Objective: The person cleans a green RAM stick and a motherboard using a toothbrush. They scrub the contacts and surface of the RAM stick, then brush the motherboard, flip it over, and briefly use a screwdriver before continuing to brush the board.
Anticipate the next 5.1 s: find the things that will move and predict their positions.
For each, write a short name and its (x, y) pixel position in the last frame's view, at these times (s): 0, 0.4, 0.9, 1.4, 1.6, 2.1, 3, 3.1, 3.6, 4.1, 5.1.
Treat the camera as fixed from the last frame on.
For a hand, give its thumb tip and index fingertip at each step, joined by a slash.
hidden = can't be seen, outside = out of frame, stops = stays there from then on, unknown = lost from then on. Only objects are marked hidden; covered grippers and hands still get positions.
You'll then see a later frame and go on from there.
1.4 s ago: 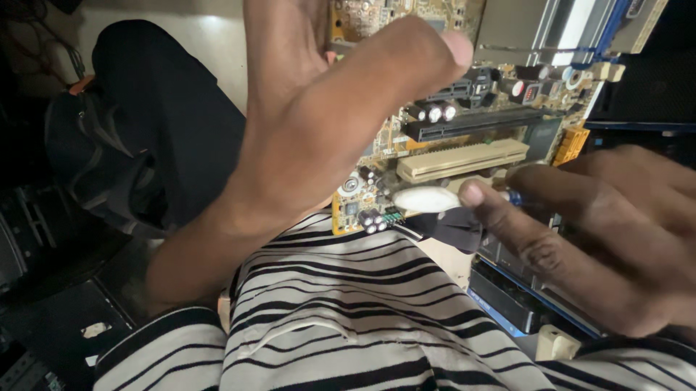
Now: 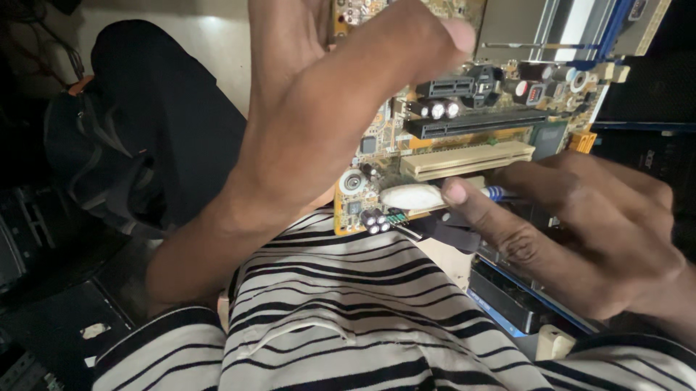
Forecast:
yellow computer motherboard: (495, 76) (480, 72) (471, 82) (503, 61) (502, 68) (522, 64) (543, 85) (540, 84) (533, 75) (464, 82) (401, 56)
white and blue toothbrush: (478, 194) (472, 191) (520, 200) (450, 236) (428, 242) (520, 191) (627, 151) (602, 154) (476, 173) (683, 150) (551, 155)
left hand: (440, 51)/(408, 52) (432, 48)/(397, 22) (460, 65)/(438, 30) (483, 78)/(433, 33) (460, 82)/(415, 40) (472, 111)/(432, 42) (460, 103)/outside (463, 103)/outside (475, 111)/outside (324, 62)/outside (285, 92)/(306, 13)
right hand: (474, 211)/(456, 194) (511, 228)/(461, 205) (536, 237)/(506, 200) (464, 227)/(452, 221) (454, 232)/(443, 222) (555, 205)/(541, 183) (627, 175)/(637, 148) (612, 176)/(627, 149) (547, 201)/(537, 173) (622, 206)/(642, 172) (550, 209)/(578, 157)

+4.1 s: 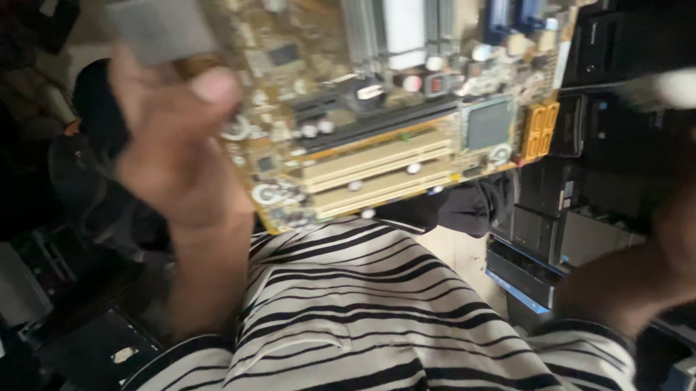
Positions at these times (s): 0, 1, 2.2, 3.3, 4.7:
yellow computer motherboard: (375, 76) (313, 61) outside (300, 71) (195, 4)
white and blue toothbrush: (669, 90) (517, 123) (520, 129) (429, 113) outside
left hand: (216, 94)/(203, 11) (192, 129)/(191, 50) (194, 117)/(187, 39) (242, 128)/(194, 62) (125, 35)/(113, 18)
right hand: (612, 165)/(622, 125) (533, 181)/(541, 123) (473, 114)/(462, 97) (419, 125)/(402, 140) outside

